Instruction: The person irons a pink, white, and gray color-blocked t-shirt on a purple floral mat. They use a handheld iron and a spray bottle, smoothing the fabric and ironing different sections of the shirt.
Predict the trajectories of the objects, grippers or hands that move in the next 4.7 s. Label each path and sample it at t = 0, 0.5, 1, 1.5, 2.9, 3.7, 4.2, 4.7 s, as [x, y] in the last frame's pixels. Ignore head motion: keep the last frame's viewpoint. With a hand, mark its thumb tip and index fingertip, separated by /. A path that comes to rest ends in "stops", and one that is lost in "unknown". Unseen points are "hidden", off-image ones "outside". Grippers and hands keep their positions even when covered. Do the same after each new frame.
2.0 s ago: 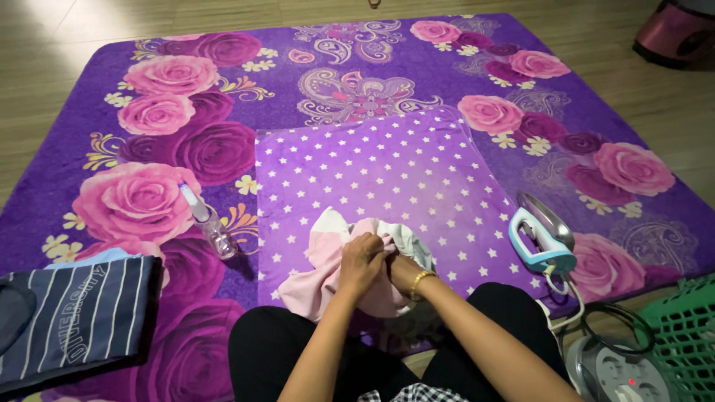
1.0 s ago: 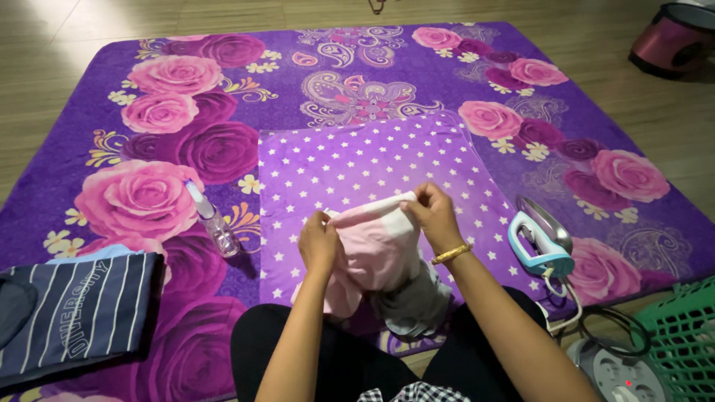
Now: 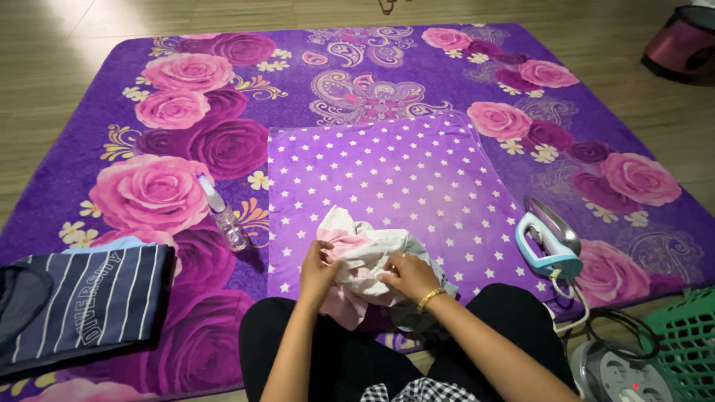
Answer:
pink, white and gray hooded t-shirt: [369, 268] [368, 267] [362, 273] [357, 261] [372, 203] [357, 236] [360, 233] [381, 124]
left hand: [341, 264]/[332, 251] [335, 243]/[332, 239] [269, 241]/[286, 241] [245, 234]/[277, 219] [232, 177]/[236, 166] [280, 231]/[287, 229] [278, 231]/[287, 232] [253, 42]/[274, 31]
right hand: [380, 279]/[390, 271] [389, 252]/[395, 254] [429, 273]/[440, 266] [456, 232]/[456, 233] [545, 150]/[550, 137] [436, 267]/[437, 254] [476, 207]/[474, 203] [541, 66]/[540, 52]

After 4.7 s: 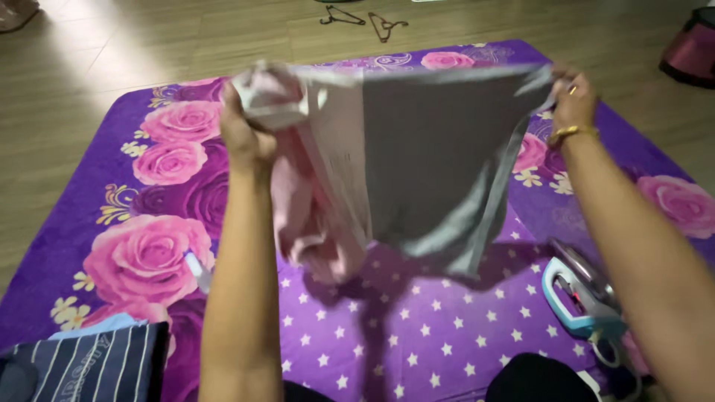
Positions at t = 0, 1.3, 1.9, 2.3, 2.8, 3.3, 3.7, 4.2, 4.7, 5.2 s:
pink, white and gray hooded t-shirt: [374, 162] [387, 226] [384, 231] [383, 230] [381, 230] [381, 228] stops
left hand: [223, 87]/[246, 73] [339, 324]/[334, 327] [358, 342]/[353, 338] [359, 361]/[353, 352] [348, 377]/[346, 309] [345, 345]/[326, 309] [297, 274]/[288, 269] [297, 205]/[278, 193] [271, 191]/[275, 193] [261, 231]/[239, 230]
right hand: [555, 85]/[553, 69] [367, 319]/[370, 296] [391, 319]/[387, 317] [401, 324]/[397, 322] [398, 323]/[400, 317] [356, 376]/[344, 345] [355, 367]/[350, 341] [380, 269]/[381, 248] stops

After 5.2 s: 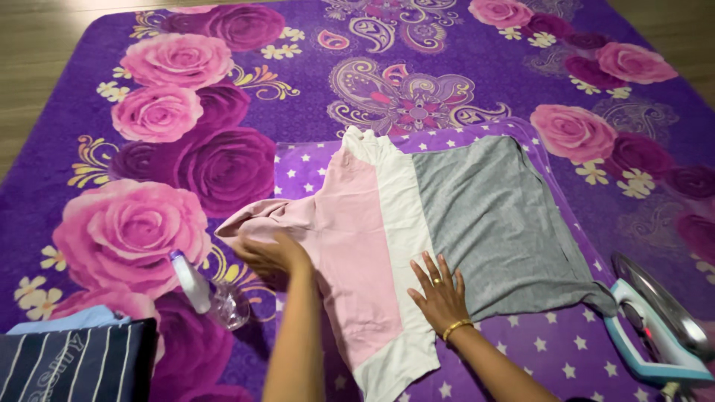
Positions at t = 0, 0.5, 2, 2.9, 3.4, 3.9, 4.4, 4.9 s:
pink, white and gray hooded t-shirt: [416, 234] [415, 235] [422, 262] [418, 231] [417, 228] [411, 237] stops
clear spray bottle: [212, 296] [212, 296] [387, 322] outside outside [538, 382] [496, 321] [441, 281]
blue and white iron: [656, 324] [656, 324] [656, 324] [656, 324] [656, 324] [656, 324] [656, 324] [679, 335]
left hand: [271, 235]/[244, 233] [359, 348]/[327, 343] [408, 335]/[394, 318] [372, 364]/[366, 342] [376, 363]/[370, 343] [464, 382]/[459, 352] [512, 342]/[491, 314] [461, 293]/[440, 273]
right hand: [410, 292]/[413, 261] [430, 342]/[439, 333] [372, 363]/[397, 300] [451, 386]/[446, 376] [503, 346]/[494, 339] [525, 331]/[540, 321] [529, 344]/[527, 289] [608, 310]/[608, 292]

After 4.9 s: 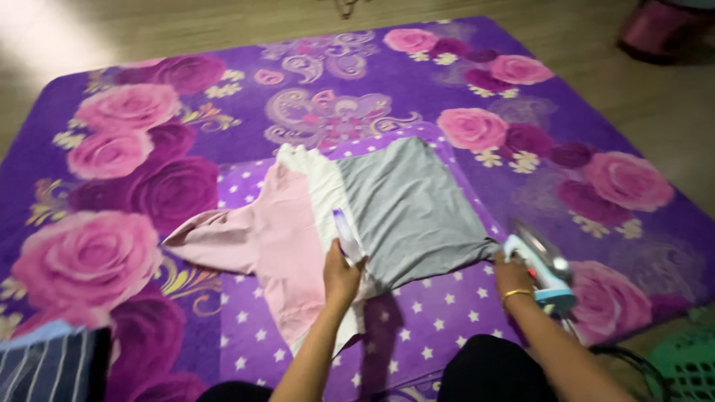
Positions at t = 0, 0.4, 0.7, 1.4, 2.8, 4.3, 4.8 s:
clear spray bottle: [351, 251] [186, 281] [125, 331] stops
blue and white iron: [541, 268] [474, 250] [336, 285] [370, 319] [353, 320] [308, 333] [320, 328]
left hand: [367, 258]/[348, 245] [211, 282]/[180, 275] [154, 318]/[115, 325] [271, 310]/[265, 311] [286, 354]/[274, 342] [260, 307]/[261, 311] [258, 317]/[255, 316]
right hand: [502, 263]/[501, 249] [472, 231]/[499, 224] [347, 278]/[358, 262] [375, 317]/[387, 298] [352, 315]/[371, 298] [307, 331]/[332, 312] [318, 325]/[341, 308]

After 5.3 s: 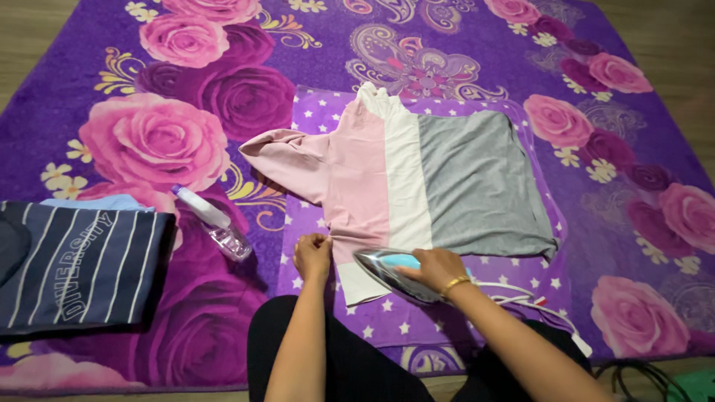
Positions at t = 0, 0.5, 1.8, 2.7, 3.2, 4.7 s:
pink, white and gray hooded t-shirt: [413, 181] [418, 181] [420, 169] [407, 176] [416, 175] [406, 211]
blue and white iron: [402, 272] [393, 289] [611, 247] [621, 267] stops
left hand: [330, 239]/[325, 240] [325, 235]/[323, 239] [389, 230]/[382, 221] [342, 247]/[325, 253] [337, 240]/[321, 243] [359, 136]/[344, 136]
right hand: [398, 271]/[416, 261] [387, 300]/[404, 283] [587, 234]/[598, 242] [544, 256]/[544, 257] [566, 236]/[562, 237] [515, 151]/[516, 153]

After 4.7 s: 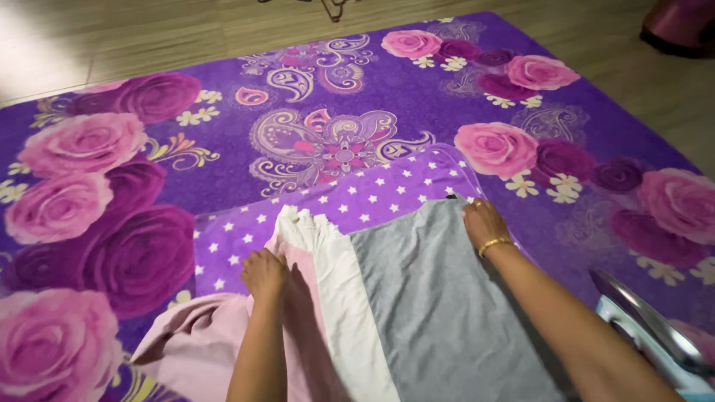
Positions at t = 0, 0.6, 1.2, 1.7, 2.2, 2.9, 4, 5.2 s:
pink, white and gray hooded t-shirt: [363, 324] [357, 315] [355, 309] [361, 302] [348, 319] [348, 319] [369, 338] [362, 334]
blue and white iron: [659, 341] [659, 341] [659, 341] [659, 341] [659, 341] [659, 341] [659, 341] [632, 333]
left hand: [281, 254]/[266, 258] [261, 230]/[257, 234] [291, 230]/[277, 219] [355, 240]/[355, 219] [420, 341]/[416, 307] outside/[440, 382] [257, 396]/[254, 401] [402, 398]/[396, 390]
right hand: [464, 214]/[466, 214] [485, 181]/[483, 187] [469, 185]/[478, 168] [452, 216]/[461, 192] [537, 297]/[538, 281] [567, 332]/[567, 326] outside [592, 329]/[590, 328]

